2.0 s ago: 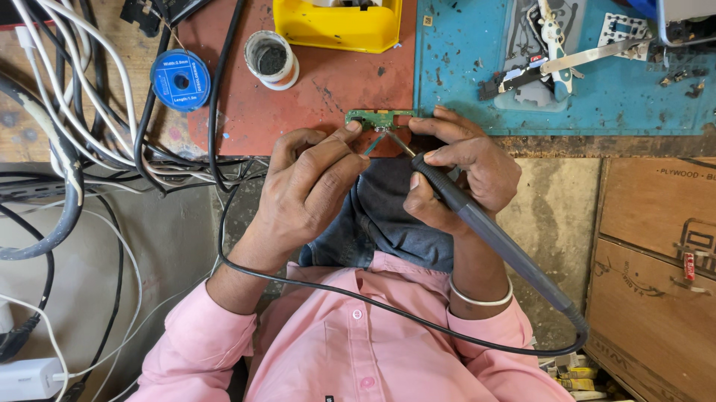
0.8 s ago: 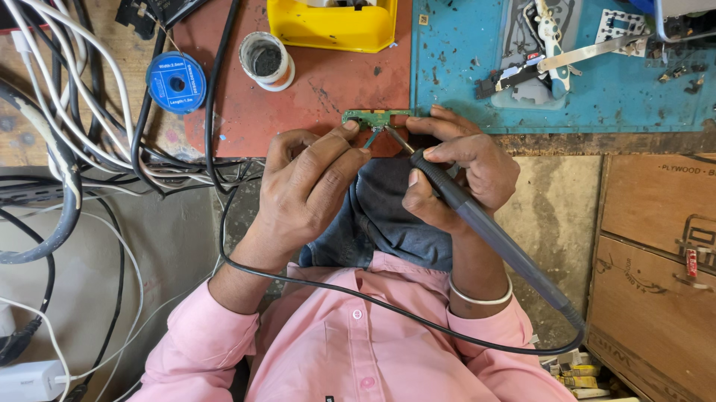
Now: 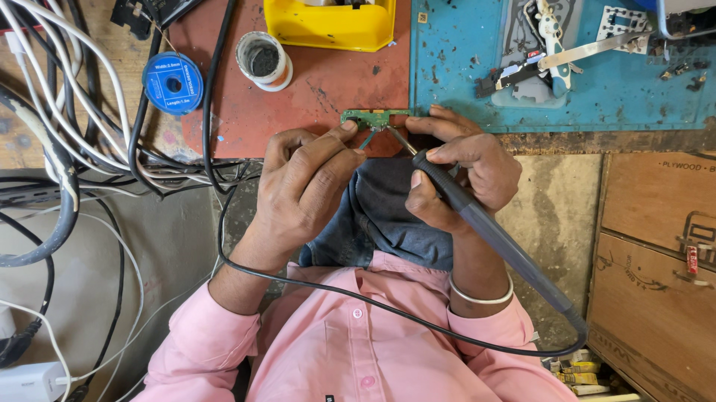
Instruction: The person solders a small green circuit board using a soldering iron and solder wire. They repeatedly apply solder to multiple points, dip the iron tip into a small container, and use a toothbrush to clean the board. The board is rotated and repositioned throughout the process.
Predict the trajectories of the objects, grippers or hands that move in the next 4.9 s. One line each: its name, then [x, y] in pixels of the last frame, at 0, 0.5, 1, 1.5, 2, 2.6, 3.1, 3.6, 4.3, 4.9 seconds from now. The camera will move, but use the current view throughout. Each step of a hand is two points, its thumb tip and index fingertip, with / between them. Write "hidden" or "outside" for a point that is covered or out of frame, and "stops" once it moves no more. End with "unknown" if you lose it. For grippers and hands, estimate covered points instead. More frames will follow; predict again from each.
grey soldering iron: [483, 223] [481, 223] [474, 218] [469, 216] [469, 215] [470, 217] [473, 217] [480, 218] stops
thin blue applicator stick: [367, 141] [361, 140] [363, 139] [361, 138] [362, 140] [364, 146] [363, 149] [367, 153] [252, 65] hidden
left hand: [356, 160]/[359, 150] [350, 160]/[352, 151] [347, 166]/[353, 153] [345, 166]/[354, 151] [346, 165]/[352, 155] [348, 168]/[353, 158] [347, 169]/[350, 158] [353, 169]/[353, 165] [247, 87]/[225, 82] [253, 98]/[241, 81]
right hand: [412, 170]/[438, 150] [414, 167]/[439, 152] [405, 179]/[432, 148] [400, 169]/[424, 148] [400, 171]/[424, 150] [403, 170]/[424, 150] [402, 169]/[424, 150] [416, 173]/[443, 150] [425, 164]/[454, 148] [423, 165]/[449, 144]

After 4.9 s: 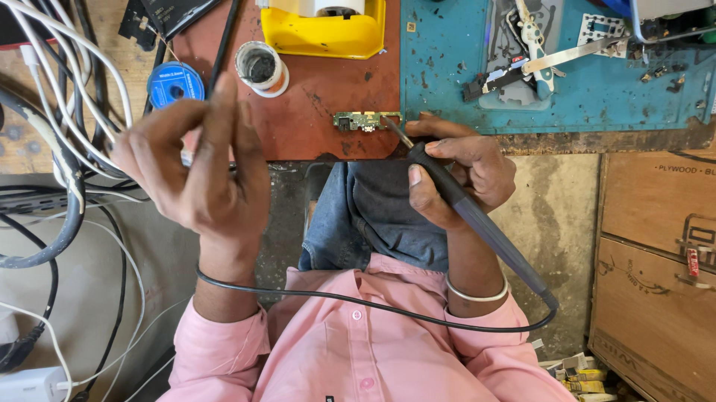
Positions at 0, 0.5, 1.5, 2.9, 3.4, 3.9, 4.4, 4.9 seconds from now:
grey soldering iron: [471, 212] [475, 208] [494, 191] [492, 199] stops
left hand: [252, 104]/[240, 88] [345, 130]/[339, 116] [352, 142]/[343, 114] [352, 152]/[365, 121] stops
right hand: [417, 167]/[442, 147] [424, 162]/[451, 144] [415, 147]/[437, 131] [411, 153]/[433, 139] [409, 151]/[430, 140] [415, 153]/[438, 135] [420, 152]/[441, 135] [422, 149]/[443, 132]

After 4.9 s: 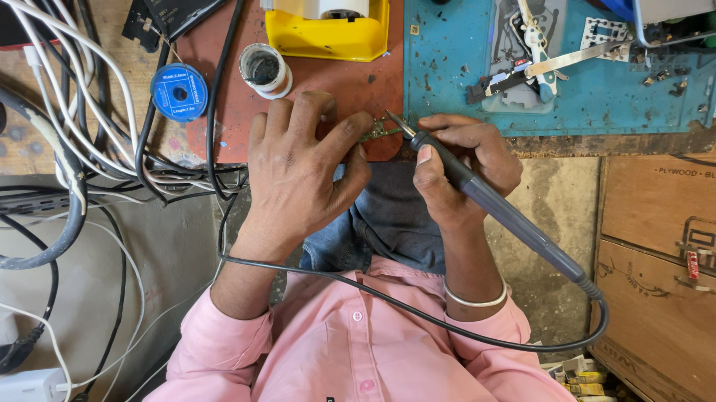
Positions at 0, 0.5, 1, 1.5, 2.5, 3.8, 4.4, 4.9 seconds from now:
grey soldering iron: [490, 201] [489, 200] [488, 198] [487, 203] [477, 212] [479, 218] [472, 221] [463, 215]
small green circuit board: [376, 131] [371, 130] [362, 132] [363, 136] [362, 136] stops
left hand: [356, 152]/[366, 120] [350, 141]/[351, 98] [369, 164]/[360, 158] [359, 149]/[337, 144] [358, 180]/[360, 147] [348, 157]/[320, 136] [350, 151]/[320, 132] [334, 162]/[315, 129]
right hand: [424, 151]/[445, 135] [425, 147]/[446, 134] [434, 149]/[452, 131] [420, 160]/[441, 139] [400, 170]/[420, 154] [407, 174]/[423, 157] [398, 179]/[419, 162] [424, 170]/[455, 149]

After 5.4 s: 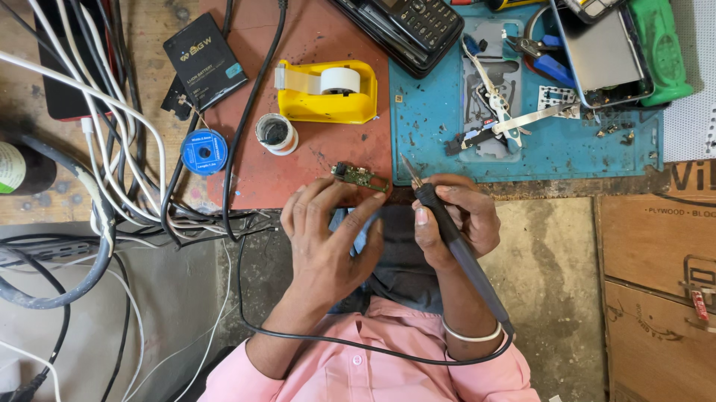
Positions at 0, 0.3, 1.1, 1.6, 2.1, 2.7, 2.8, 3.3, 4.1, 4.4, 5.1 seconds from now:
grey soldering iron: [456, 246] [457, 244] [388, 276] [464, 234] [425, 231] [421, 227] [419, 227] [440, 231] [425, 228] [424, 226] [431, 229]
small white solder paste jar: [276, 134] [276, 134] [333, 196] [275, 136] stops
thin blue applicator stick: hidden hidden hidden [407, 182] [381, 183] [379, 180] [379, 180] [388, 178] [380, 176] [379, 176] [389, 174]
left hand: [374, 222]/[378, 196] [321, 190]/[304, 168] [340, 208]/[322, 190] [296, 145]/[254, 120] [351, 187]/[344, 161] [357, 188]/[346, 163] [357, 188]/[348, 161] [357, 189]/[345, 165] [362, 188]/[345, 171] stops
right hand: [424, 208]/[449, 190] [423, 207]/[449, 190] [335, 238]/[359, 235] [425, 195]/[463, 184] [393, 191]/[413, 185] [394, 194]/[407, 182] [394, 193]/[407, 181] [412, 190]/[438, 182] [400, 186]/[424, 179] [401, 180]/[422, 177] [408, 179]/[436, 172]

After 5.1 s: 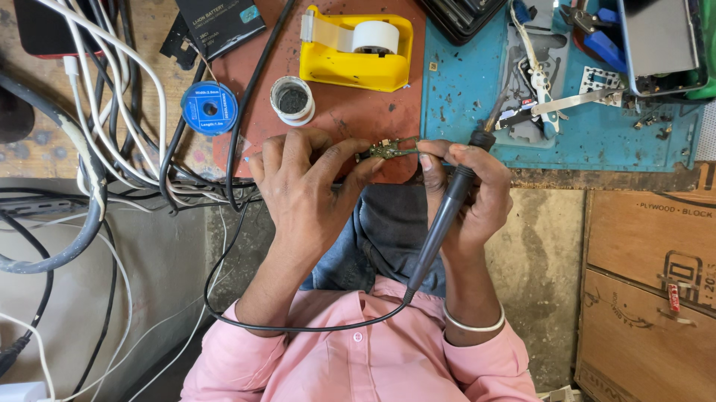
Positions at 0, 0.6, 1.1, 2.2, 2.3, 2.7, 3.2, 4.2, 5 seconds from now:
grey soldering iron: [447, 212] [435, 194] [430, 194] [428, 206] [430, 206] [431, 205] [359, 172] [423, 195] [507, 213]
thin blue applicator stick: [407, 151] [404, 149] [402, 150] [400, 149] [402, 150] [403, 152] [319, 120] [303, 106] [303, 106]
left hand: [378, 163]/[361, 142] [377, 165]/[359, 142] [377, 164]/[360, 142] [379, 162]/[359, 141] [377, 162]/[360, 141] [377, 163]/[360, 142] [351, 164]/[350, 145] [355, 167]/[346, 154] [370, 175]/[355, 158]
right hand: [427, 157]/[460, 152] [420, 149]/[448, 130] [416, 153]/[446, 136] [418, 159]/[447, 144] [418, 158]/[451, 144] [422, 160]/[454, 148] [351, 145]/[359, 123] [379, 151]/[419, 111] [444, 179]/[460, 151]

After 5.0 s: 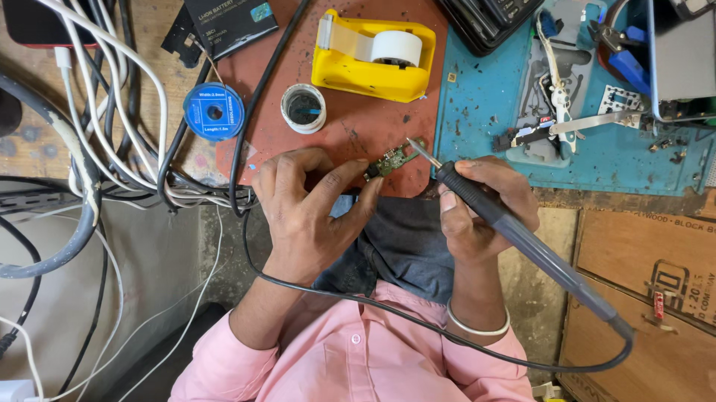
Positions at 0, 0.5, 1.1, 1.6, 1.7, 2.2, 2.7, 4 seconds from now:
grey soldering iron: [516, 231] [539, 239] [551, 221] [546, 224] [546, 225] stops
right hand: [454, 192]/[471, 164] [437, 190]/[458, 170] [435, 177]/[451, 160] [435, 177]/[454, 164] [435, 178]/[455, 163] [433, 179]/[450, 160] stops

